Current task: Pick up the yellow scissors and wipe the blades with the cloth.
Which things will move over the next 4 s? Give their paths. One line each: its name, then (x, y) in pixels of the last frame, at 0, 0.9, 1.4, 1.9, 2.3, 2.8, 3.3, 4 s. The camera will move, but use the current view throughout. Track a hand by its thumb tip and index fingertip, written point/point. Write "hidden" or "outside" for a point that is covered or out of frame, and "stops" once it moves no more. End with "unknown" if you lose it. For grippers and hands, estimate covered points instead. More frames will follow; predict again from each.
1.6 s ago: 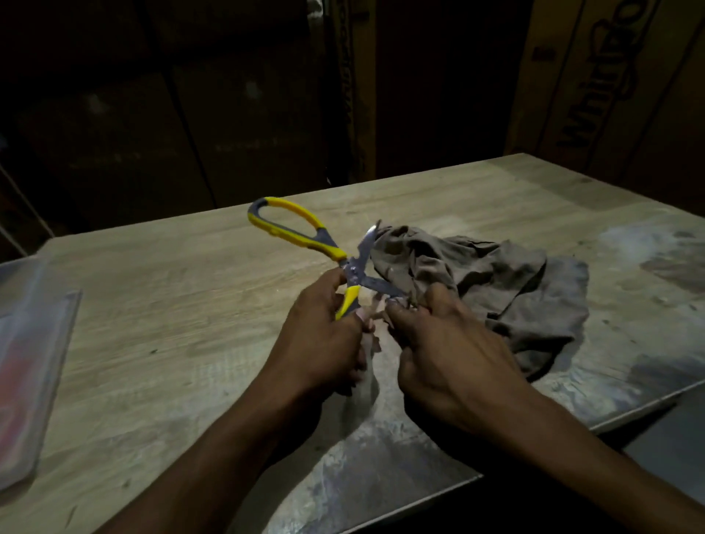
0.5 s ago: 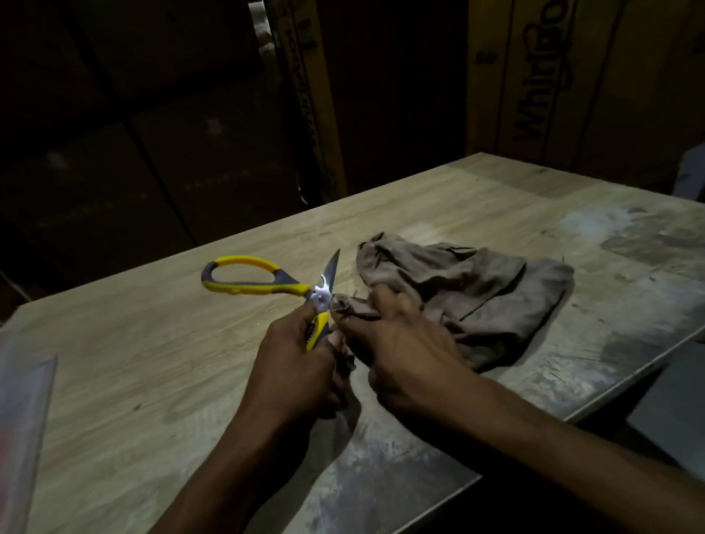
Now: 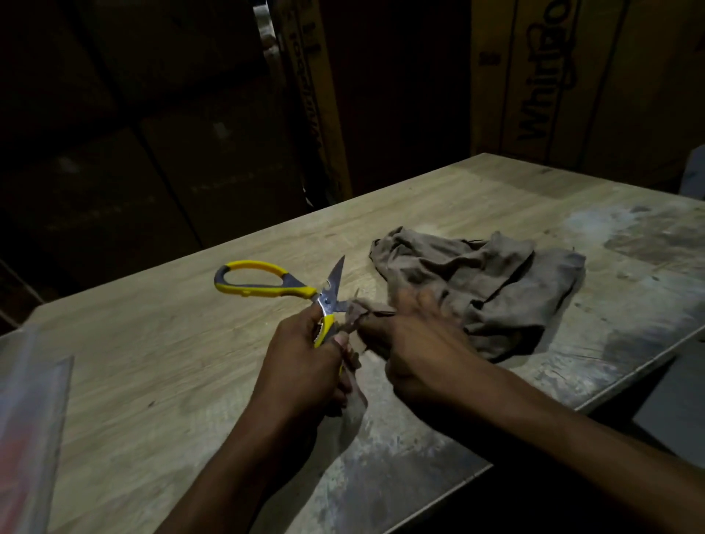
yellow-handled scissors: (321, 297) (329, 286) (373, 249) (357, 281) (361, 293) (363, 291) (369, 293) (368, 301)
grey-brown cloth: (476, 288) (490, 273) (490, 270) (454, 251) (475, 268) (496, 271) (468, 257) (475, 265)
left hand: (340, 328)/(356, 314) (355, 320)/(361, 294) (409, 287)/(391, 251) (385, 313)/(375, 277) (382, 317)/(378, 287) (381, 314)/(375, 274) (382, 329)/(399, 293) (375, 335)/(397, 305)
right hand: (386, 343)/(352, 316) (538, 215)/(543, 223) (568, 233)/(587, 252) (415, 281)/(401, 260) (388, 325)/(380, 292) (399, 315)/(397, 278) (420, 282)/(421, 290) (398, 306)/(412, 297)

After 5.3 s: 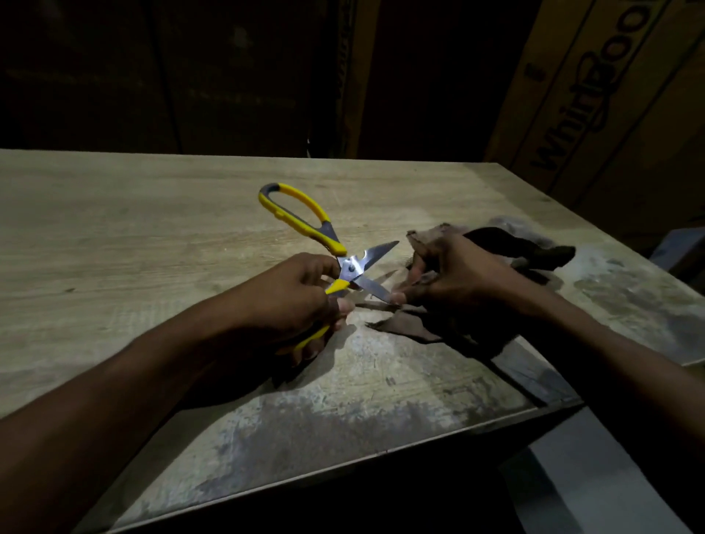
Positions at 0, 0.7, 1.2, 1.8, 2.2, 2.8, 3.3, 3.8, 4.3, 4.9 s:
yellow-handled scissors: (344, 264) (312, 218) (325, 218) (339, 229) (332, 234) (318, 230) (345, 233) (349, 237) (364, 257) (255, 192)
grey-brown cloth: (479, 264) (524, 252) (500, 252) (532, 313) (501, 319) (487, 325) (505, 326) (505, 314) (507, 311) (477, 328)
left hand: (349, 297)/(366, 290) (327, 257)/(341, 239) (347, 258)/(355, 232) (343, 250)/(361, 264) (343, 249)/(369, 265) (326, 246)/(336, 280) (341, 255)/(355, 287) (342, 253)/(355, 284) (357, 274)/(367, 296) (272, 213)/(287, 231)
right hand: (389, 299)/(414, 294) (443, 223)/(442, 232) (490, 283)/(516, 293) (376, 260)/(366, 233) (352, 286)/(340, 246) (340, 268)/(339, 225) (363, 290)/(361, 221) (373, 257)/(371, 259) (382, 289)/(388, 307) (450, 316)/(457, 331)

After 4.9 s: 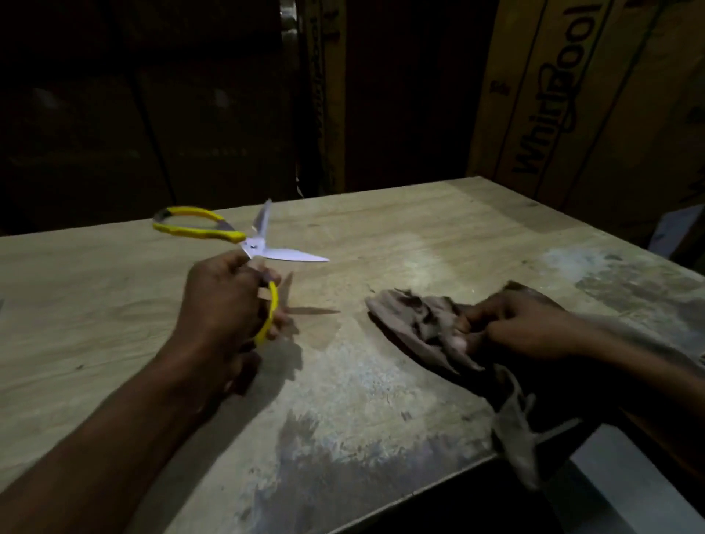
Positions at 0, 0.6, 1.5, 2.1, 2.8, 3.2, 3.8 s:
yellow-handled scissors: (249, 246) (323, 263) (315, 249) (338, 255) (322, 254) (311, 245) (335, 259)
grey-brown cloth: (485, 347) (439, 318) (440, 297) (486, 302) (452, 289) (371, 298) (415, 274)
left hand: (268, 262)/(284, 278) (321, 267)/(337, 271) (316, 260)/(327, 256) (340, 264)/(346, 262) (336, 285)/(334, 259) (332, 293)/(337, 255) (345, 300)/(347, 261)
right hand: (455, 338)/(465, 352) (411, 265)/(407, 275) (404, 241)/(403, 215) (555, 264)/(609, 300) (418, 240)/(429, 227) (344, 319)/(319, 254) (397, 272)/(377, 199)

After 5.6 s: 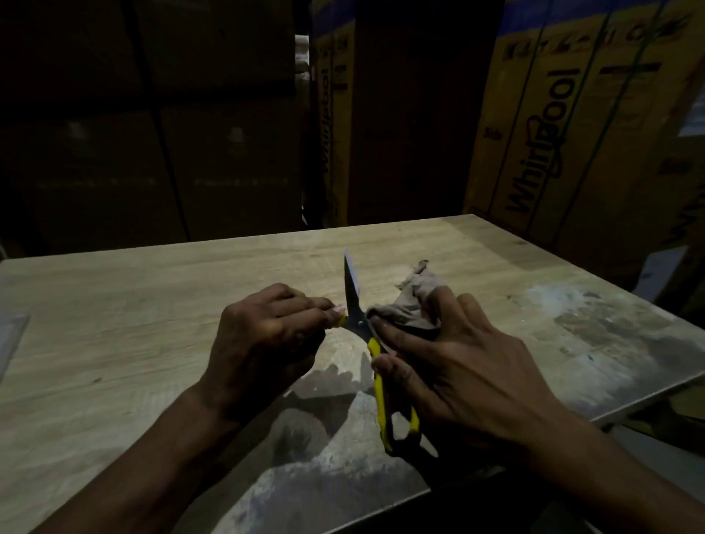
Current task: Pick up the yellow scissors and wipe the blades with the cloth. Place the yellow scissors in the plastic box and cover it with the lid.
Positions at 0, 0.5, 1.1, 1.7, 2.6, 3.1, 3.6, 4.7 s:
yellow-handled scissors: (359, 328) (357, 317) (355, 303) (390, 332) (114, 331) outside outside (11, 378)
grey-brown cloth: (416, 308) (415, 300) (455, 307) stops
clear plastic box with red scissors inside: outside outside outside outside outside outside outside (44, 367)
clear plastic lid: hidden hidden outside outside outside outside outside (231, 254)
right hand: (380, 355)/(375, 314) (380, 340)/(375, 286) (513, 223)/(513, 217) (427, 313)/(391, 322) (108, 291)/(96, 331) outside outside (254, 212)/(253, 226)

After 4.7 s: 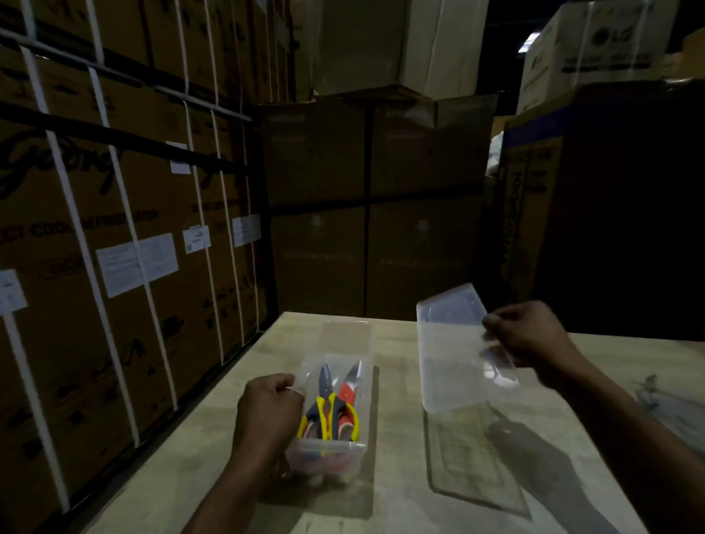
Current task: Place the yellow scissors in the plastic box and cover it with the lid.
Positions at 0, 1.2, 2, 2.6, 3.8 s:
yellow-handled scissors: (327, 410) (372, 429) stops
clear plastic box with red scissors inside: (333, 405) (372, 422) stops
clear plastic lid: (460, 350) (368, 366) (369, 397) (370, 399) (374, 404)
left hand: (300, 391)/(309, 383) (358, 336)/(361, 326) (360, 374)/(351, 363) (357, 379)/(343, 356) (384, 390)/(362, 361)
right hand: (489, 321)/(486, 332) (417, 366)/(430, 349) (401, 387)/(398, 391) (384, 413)/(384, 397) (367, 318)/(370, 333)

